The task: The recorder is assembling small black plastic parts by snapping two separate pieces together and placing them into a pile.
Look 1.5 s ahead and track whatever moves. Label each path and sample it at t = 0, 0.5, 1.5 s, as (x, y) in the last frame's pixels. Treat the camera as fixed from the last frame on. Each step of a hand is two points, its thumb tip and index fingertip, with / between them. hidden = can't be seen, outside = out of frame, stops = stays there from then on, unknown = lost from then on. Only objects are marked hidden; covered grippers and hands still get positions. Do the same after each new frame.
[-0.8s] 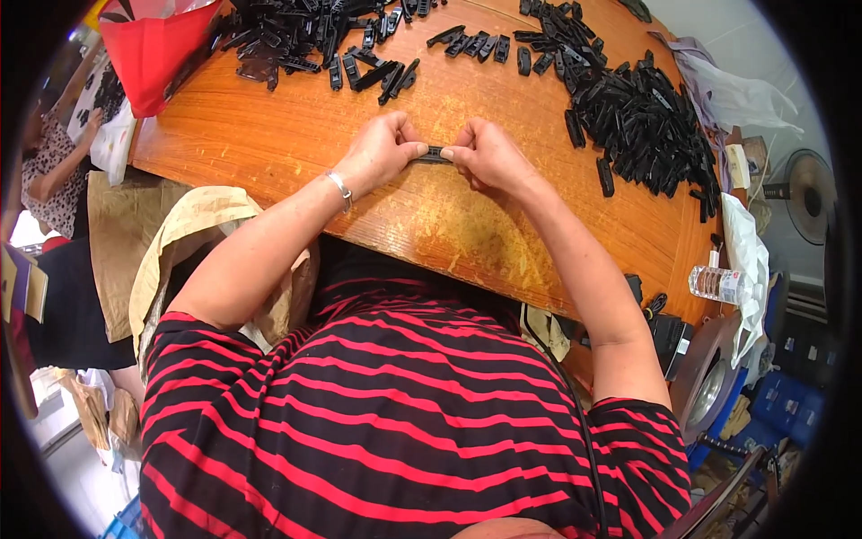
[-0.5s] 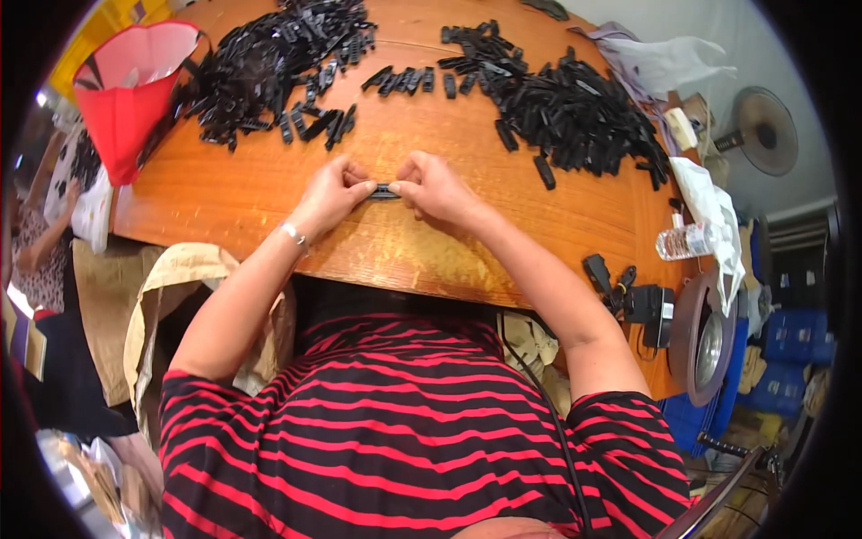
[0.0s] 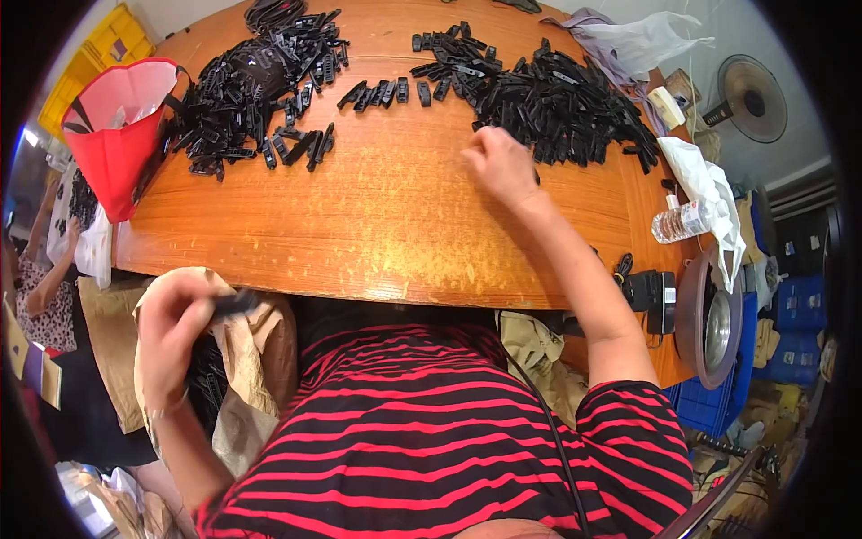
black plastic clip base: (444, 146) (410, 157) (350, 212)
left hand: (208, 300)/(209, 292) (205, 348)/(201, 338) (319, 177)/(316, 182)
right hand: (466, 150)/(474, 141) (419, 163)/(420, 154) (353, 189)/(357, 178)

